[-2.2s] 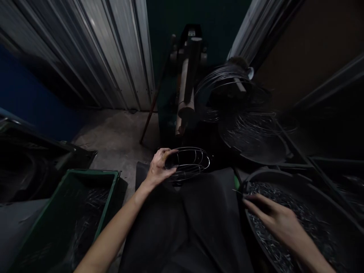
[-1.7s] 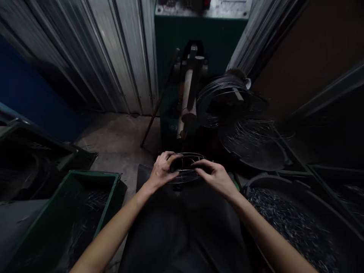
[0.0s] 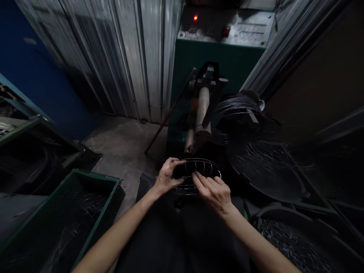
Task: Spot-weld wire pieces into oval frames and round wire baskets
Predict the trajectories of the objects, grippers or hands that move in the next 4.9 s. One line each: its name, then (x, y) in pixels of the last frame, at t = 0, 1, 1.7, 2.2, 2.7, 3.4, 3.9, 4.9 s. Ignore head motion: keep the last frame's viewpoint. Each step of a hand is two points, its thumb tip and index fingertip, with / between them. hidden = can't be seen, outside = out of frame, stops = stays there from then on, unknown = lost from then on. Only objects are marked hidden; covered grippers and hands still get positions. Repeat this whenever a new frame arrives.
round wire basket frame: (195, 176) (191, 164) (193, 178) (186, 186) (192, 184) (192, 179) (193, 170) (190, 163)
short wire piece: (196, 168) (192, 158) hidden hidden hidden hidden hidden hidden
short wire piece: hidden hidden hidden hidden (235, 226) (189, 174) (193, 163) hidden
left hand: (183, 177)/(185, 161) (179, 165)/(184, 153) (176, 179)/(169, 158) (176, 186)/(172, 172) (182, 185)/(185, 171) (182, 179)/(184, 165) (184, 172)/(185, 158) (175, 168)/(172, 149)
right hand: (201, 179)/(192, 175) (195, 168)/(188, 165) (262, 272)/outside (292, 265)/(298, 272) (237, 230)/(237, 226) (198, 181)/(187, 177) (198, 174)/(188, 170) (267, 241)/(266, 237)

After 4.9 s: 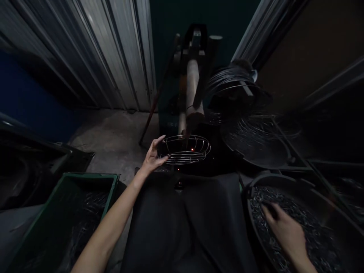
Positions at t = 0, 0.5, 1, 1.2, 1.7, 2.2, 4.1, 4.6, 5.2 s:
round wire basket frame: (184, 149) (181, 158) (186, 162) (187, 165) (185, 164) (186, 159) (189, 166) (187, 167) (182, 156)
short wire piece: hidden hidden hidden (198, 168) (184, 156) (187, 151) hidden hidden hidden
short wire piece: hidden hidden hidden hidden hidden hidden hidden (202, 177) (204, 187)
left hand: (168, 157)/(162, 138) (169, 165)/(163, 149) (171, 166)/(174, 151) (176, 169)/(182, 154) (173, 168)/(177, 151) (174, 163)/(177, 146) (169, 173)/(173, 156) (167, 172)/(174, 154) (162, 164)/(161, 150)
right hand: (259, 205)/(258, 202) (267, 242)/(262, 236) unknown

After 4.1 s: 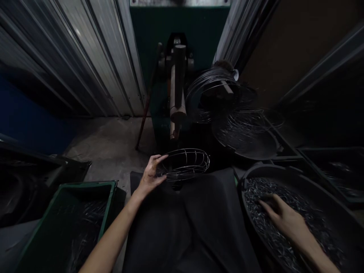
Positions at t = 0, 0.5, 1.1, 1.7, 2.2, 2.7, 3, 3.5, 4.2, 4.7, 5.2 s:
round wire basket frame: (183, 165) (181, 165) (175, 155) (174, 150) (176, 155) (180, 162) (179, 164) (180, 156) (179, 149) (175, 148) (184, 165)
short wire piece: hidden (193, 173) (198, 184) (200, 194) (197, 185) (181, 154) (180, 153) (179, 148) (176, 143) hidden hidden
left hand: (164, 172)/(166, 156) (162, 171)/(167, 153) (157, 165)/(155, 151) (159, 159)/(154, 146) (159, 164)/(157, 150) (163, 168)/(172, 148) (164, 167)/(170, 148) (165, 164)/(168, 146) (164, 156)/(167, 139) (162, 156)/(153, 137) (167, 170)/(165, 154)
right hand: (252, 196)/(255, 196) (199, 177)/(196, 177) (203, 189)/(200, 190) (203, 198)/(200, 199) (200, 190)/(198, 188) (186, 166)/(178, 158) (189, 163)/(178, 160) (188, 158)/(177, 155) (184, 152)/(176, 149) (210, 162)/(205, 155) (258, 218)/(259, 220)

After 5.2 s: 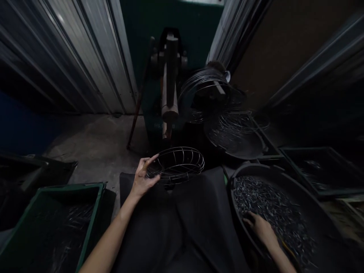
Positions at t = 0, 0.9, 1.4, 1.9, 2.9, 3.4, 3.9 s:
round wire basket frame: (176, 165) (180, 158) (178, 163) (174, 160) (170, 148) (166, 150) (168, 161)
short wire piece: hidden (226, 196) (178, 156) (174, 153) (168, 143) hidden hidden
left hand: (159, 171)/(157, 155) (163, 167)/(166, 149) (161, 170)/(167, 152) (161, 167)/(163, 149) (157, 157)/(159, 140) (153, 159)/(143, 139) (151, 171)/(139, 153)
right hand: (245, 214)/(247, 216) (227, 197)/(227, 196) (188, 166)/(176, 160) (183, 161)/(174, 158) (176, 153)/(168, 149) (183, 163)/(175, 157) (211, 172)/(210, 171)

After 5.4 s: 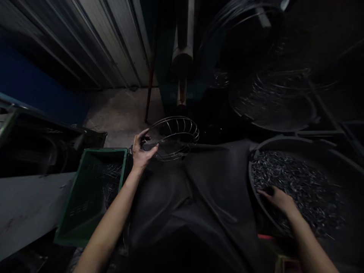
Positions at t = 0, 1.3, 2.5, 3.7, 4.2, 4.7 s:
round wire basket frame: (171, 137) (184, 134) (184, 120) (182, 114) (183, 123) (181, 134)
short wire piece: hidden (185, 130) (183, 111) (181, 110) hidden hidden
left hand: (158, 144)/(148, 130) (173, 139)/(175, 122) (171, 126)/(170, 109) (168, 122)/(169, 107) (171, 128)/(160, 111) (169, 136)/(164, 122)
right hand: (263, 179)/(274, 193) (189, 138)/(184, 126) (185, 122)/(182, 120) (183, 118)/(179, 117) (260, 167)/(262, 166) (277, 184)/(275, 188)

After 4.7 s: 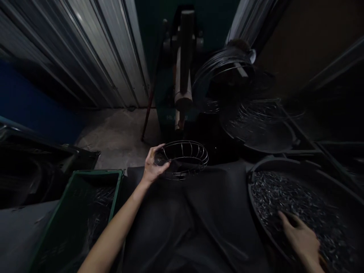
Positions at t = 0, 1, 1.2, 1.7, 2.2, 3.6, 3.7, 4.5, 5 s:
round wire basket frame: (181, 159) (188, 159) (190, 159) (186, 151) (185, 143) (183, 158) (182, 159) (177, 160) (183, 158)
short wire piece: hidden (189, 154) (187, 151) (183, 143) (182, 136) hidden hidden hidden hidden
left hand: (169, 161)/(164, 146) (177, 163)/(181, 147) (177, 163)/(179, 146) (175, 155)/(175, 140) (175, 149)/(174, 134) (168, 160)/(163, 148) (169, 162)/(163, 149) (171, 161)/(165, 148) (173, 159)/(173, 146)
right hand: (280, 208)/(279, 213) (195, 161)/(187, 157) (195, 158)/(186, 156) (190, 153)/(179, 149) (188, 147)/(180, 144) (263, 209)/(263, 206) (260, 210)/(259, 205) (279, 200)/(281, 203) (225, 178)/(222, 174)

